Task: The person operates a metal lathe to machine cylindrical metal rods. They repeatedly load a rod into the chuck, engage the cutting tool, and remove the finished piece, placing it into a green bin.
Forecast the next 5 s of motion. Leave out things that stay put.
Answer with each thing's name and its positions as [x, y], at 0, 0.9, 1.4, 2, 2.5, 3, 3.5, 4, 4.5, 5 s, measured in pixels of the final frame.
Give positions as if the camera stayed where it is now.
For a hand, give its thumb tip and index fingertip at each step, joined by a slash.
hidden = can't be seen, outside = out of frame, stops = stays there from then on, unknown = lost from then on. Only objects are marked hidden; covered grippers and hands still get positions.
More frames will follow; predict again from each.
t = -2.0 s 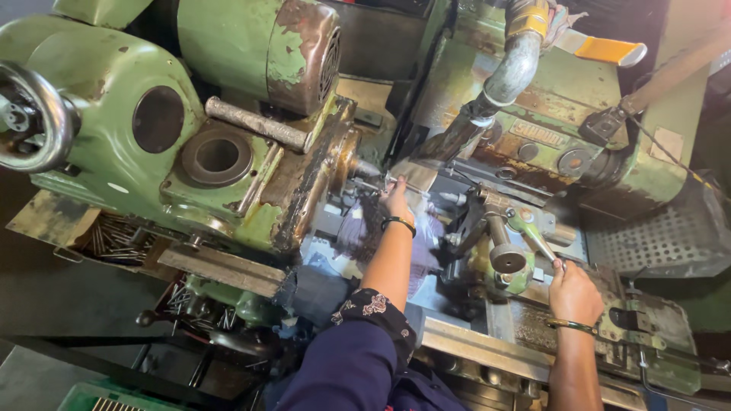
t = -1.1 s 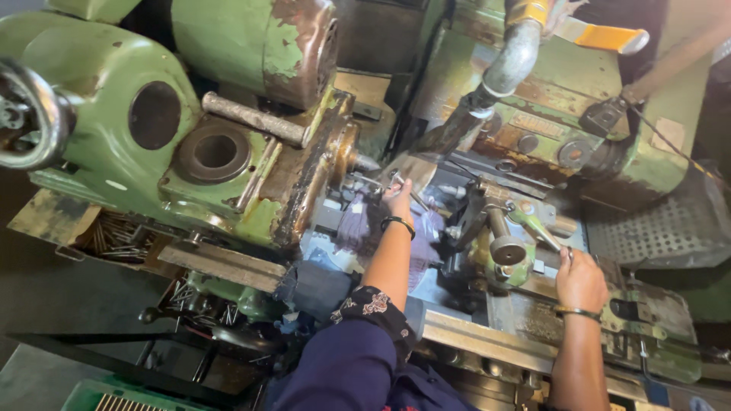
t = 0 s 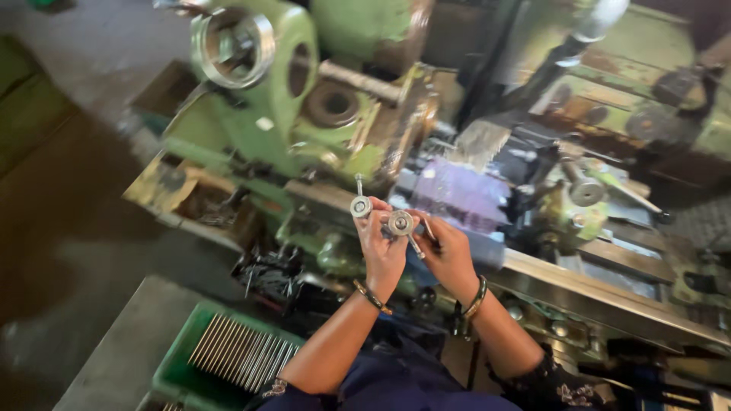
steel rod: [412, 243] [264, 358] [283, 374] [277, 394] [279, 389] [274, 390] [291, 375] outside [282, 392] outside
steel rod: [362, 210] [308, 290] [280, 332] [292, 347] [288, 342] [281, 342] hidden hidden hidden [263, 370]
ring-shaped lathe dog with screw: [400, 223] [268, 352] [287, 367] [289, 381] [290, 377] [283, 380] [297, 366] [306, 374] [295, 379] [273, 403]
ring-shaped lathe dog with screw: [361, 207] [263, 333] [280, 331] [292, 345] [288, 341] [281, 341] [299, 335] [312, 347] [288, 346] [263, 369]
small thin metal key: [428, 228] [359, 303] [321, 345] hidden hidden hidden hidden [347, 371] [339, 366] [315, 389]
left hand: [414, 224]/[398, 221] [292, 337]/[287, 340] [323, 364]/[302, 354] [315, 372]/[296, 374] [320, 368]/[293, 372] [310, 355]/[288, 371] [325, 357]/[317, 361] [291, 351]/[327, 366] [296, 378]/[312, 368] [273, 390]/[289, 378]
right hand: [415, 236]/[414, 214] [338, 339]/[334, 342] [337, 336]/[325, 345] [335, 351]/[333, 366] [332, 348]/[329, 364] [332, 356]/[329, 365] [335, 357]/[335, 350] [340, 370]/[341, 362] [346, 363]/[338, 366] [328, 375]/[312, 397]

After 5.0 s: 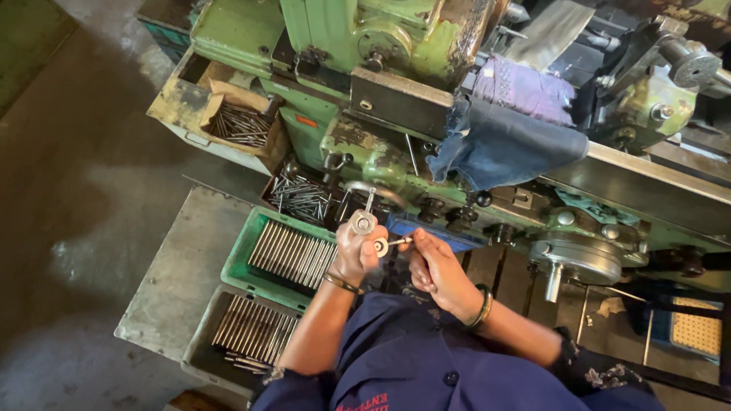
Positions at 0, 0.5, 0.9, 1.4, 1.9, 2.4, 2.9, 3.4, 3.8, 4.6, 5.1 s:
steel rod: [380, 248] [380, 242] [380, 243] [379, 244] [333, 262] [309, 277] [278, 276] stops
steel rod: [363, 224] [372, 213] [374, 224] [377, 237] [329, 254] [332, 254] [335, 255] [360, 249] [358, 254] [375, 290] [390, 278]
ring-shaped lathe dog with screw: [382, 247] [380, 241] [368, 227] [336, 245] [311, 259] [287, 260] [262, 260] stops
ring-shaped lathe dog with screw: [363, 223] [372, 212] [359, 206] [331, 232] [309, 253] [313, 244] [318, 232] [352, 231] [342, 226] [371, 247] [381, 249]
small thin metal key: [410, 243] [422, 263] [424, 225] hidden hidden hidden hidden [393, 272] [417, 255] [396, 256] [434, 256]
left hand: [379, 237]/[384, 234] [412, 243]/[381, 237] [389, 212]/[378, 222] [340, 210]/[353, 221] [281, 239]/[299, 233] [267, 253]/[279, 254] [297, 222]/[319, 225] [327, 217]/[356, 223] [315, 211]/[347, 220] [363, 218]/[379, 243] [414, 253]/[395, 251]
right hand: [423, 231]/[406, 250] [420, 233]/[413, 252] [431, 223]/[420, 234] [385, 260]/[393, 240] [346, 274]/[354, 272] [326, 290]/[335, 288] [358, 278]/[359, 268] [379, 273]/[381, 262] [400, 247]/[399, 241] [409, 261]/[398, 249] [409, 266]/[425, 248]

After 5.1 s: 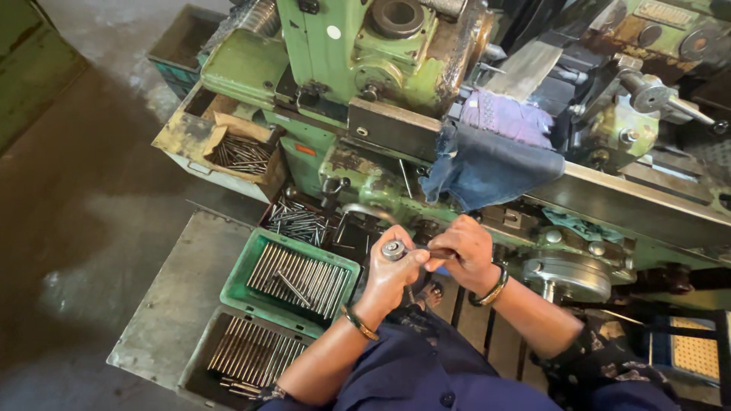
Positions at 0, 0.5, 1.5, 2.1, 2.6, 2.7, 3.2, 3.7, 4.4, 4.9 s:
steel rod: [403, 277] [414, 228] [499, 81] [536, 64] [531, 63] [530, 61] [535, 57] [533, 59] [533, 59] hidden
ring-shaped lathe dog with screw: [394, 249] [415, 227] [476, 57] [518, 53] [513, 52] [512, 52] [512, 50] [508, 52] [508, 52] hidden
tailstock lever with black knob: [689, 110] [689, 110] [690, 86] [666, 92] [664, 96] [663, 95] [661, 101] [679, 109] stops
small thin metal key: [443, 253] [473, 230] hidden hidden hidden hidden hidden hidden hidden hidden
left hand: [425, 252]/[407, 252] [448, 224]/[431, 228] [502, 64]/[494, 64] [541, 40]/[542, 46] [532, 40]/[524, 45] [533, 41]/[525, 45] [536, 36]/[531, 40] [553, 30]/[527, 38] [258, 199]/[241, 197] [232, 278]/[223, 280]
right hand: [421, 264]/[434, 245] [456, 227]/[474, 221] [703, 94]/[702, 101] [682, 114]/[683, 128] [682, 116]/[684, 129] [681, 116]/[683, 130] [684, 117]/[686, 127] outside [671, 238]/[674, 251] [444, 226]/[447, 226]

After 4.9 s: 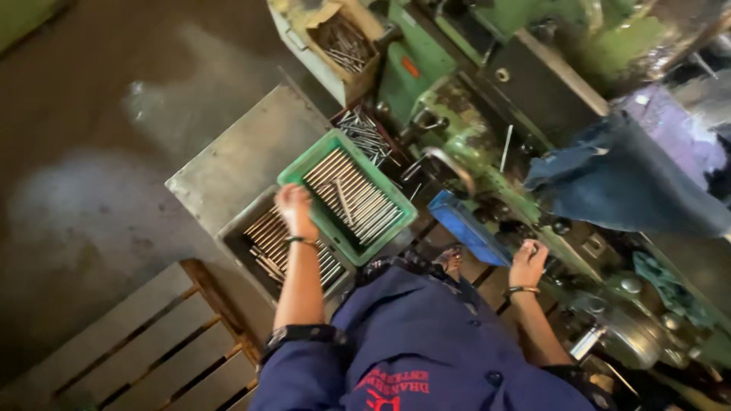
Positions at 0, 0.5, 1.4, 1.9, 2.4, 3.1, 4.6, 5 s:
steel rod: [344, 202] [396, 214] [523, 243] [566, 270] [567, 280] [591, 295] [537, 277] [421, 223]
ring-shaped lathe dog with screw: [337, 183] [392, 200] [517, 239] [552, 262] [569, 281] [574, 283] [562, 267] [587, 263]
small thin metal key: hidden hidden hidden hidden hidden hidden [586, 298] [577, 314]
left hand: [296, 178]/[288, 176] [354, 189]/[335, 161] [552, 249]/[534, 239] [595, 273]/[576, 266] [618, 296]/[595, 289] [622, 303]/[596, 295] [542, 282]/[543, 288] [423, 226]/[417, 221]
right hand: [529, 229]/[531, 230] [517, 276]/[511, 272] [556, 242]/[543, 251] [587, 267]/[570, 271] [591, 282]/[580, 294] [607, 287]/[591, 299] [590, 278]/[579, 276] [612, 278]/[600, 277]

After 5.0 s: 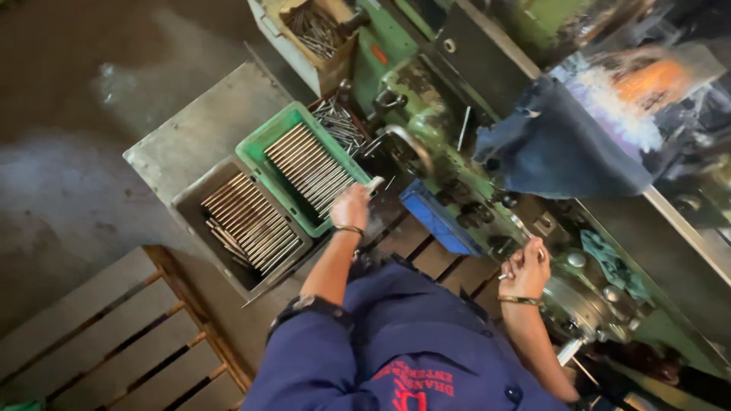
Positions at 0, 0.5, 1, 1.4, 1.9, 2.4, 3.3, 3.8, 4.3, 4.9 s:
steel rod: hidden hidden hidden hidden hidden [362, 209] [492, 263] [521, 244] [519, 217] [503, 180]
ring-shaped lathe dog with screw: [517, 221] [491, 203] [457, 195] [454, 201] [458, 217] [472, 224] [508, 246] [527, 243] [539, 253] [484, 189]
small thin metal key: [511, 273] [496, 259] [470, 246] [470, 252] [475, 262] hidden hidden hidden hidden hidden
left hand: [371, 192]/[365, 186] [282, 185]/[281, 175] [290, 239]/[297, 228] [303, 228]/[296, 230] [301, 259]/[292, 243] [357, 174]/[359, 173] [496, 218]/[510, 243] [518, 215]/[526, 242] [558, 262]/[539, 244] [516, 256]/[512, 247]
right hand: [541, 236]/[532, 237] [519, 220]/[511, 225] [487, 206]/[482, 211] [484, 212]/[478, 216] [486, 224]/[478, 224] [497, 239]/[488, 231] [519, 263]/[518, 254] [541, 268]/[533, 256] [542, 262]/[520, 271] [460, 250]/[457, 272]

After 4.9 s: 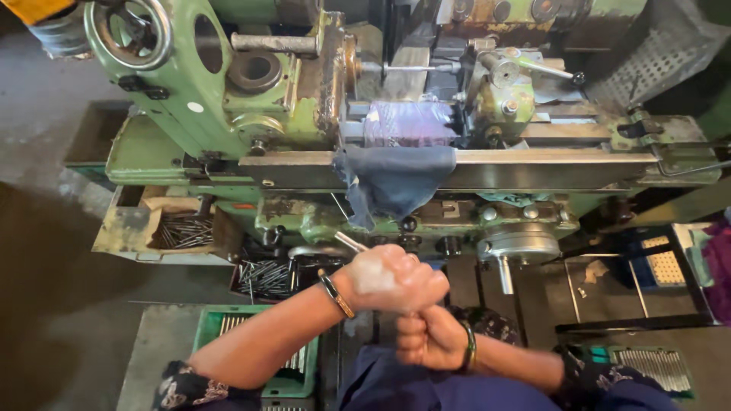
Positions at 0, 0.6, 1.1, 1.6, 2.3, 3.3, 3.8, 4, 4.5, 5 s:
steel rod: [409, 69] [409, 69] [409, 69] [409, 69] hidden hidden [373, 107] [344, 147] [319, 241] [279, 295]
steel rod: [368, 253] [360, 260] [415, 68] [416, 56] [413, 62] [413, 63] [413, 63] [413, 63] [413, 63] hidden
ring-shaped lathe dog with screw: [379, 250] [335, 241] [385, 57] [392, 51] [392, 59] [390, 64] [390, 64] [390, 64] [390, 64] hidden
ring-shaped lathe dog with screw: [385, 70] [385, 70] [385, 70] hidden hidden hidden [363, 75] [333, 113] [318, 239] [305, 282]
tailstock lever with black knob: [546, 70] [546, 70] [545, 62] [532, 75] [533, 73] [549, 66] [549, 66] [549, 66] [549, 66] hidden
small thin metal key: hidden [435, 213] hidden hidden hidden hidden hidden hidden [337, 207] [355, 284]
left hand: [425, 287]/[415, 286] [338, 234]/[340, 232] [406, 54]/[411, 58] [400, 30]/[403, 36] [400, 40]/[401, 48] [401, 51]/[397, 55] [379, 56]/[373, 44] [347, 106]/[336, 91] [331, 228]/[322, 230] [304, 267]/[291, 284]
right hand: [408, 302]/[419, 319] [441, 215]/[429, 224] [569, 54]/[569, 50] [549, 75]/[555, 81] [551, 77]/[557, 81] [711, 107]/[706, 102] [571, 172]/[576, 173] [575, 170]/[579, 176] [346, 214]/[337, 224] [320, 266]/[327, 284]

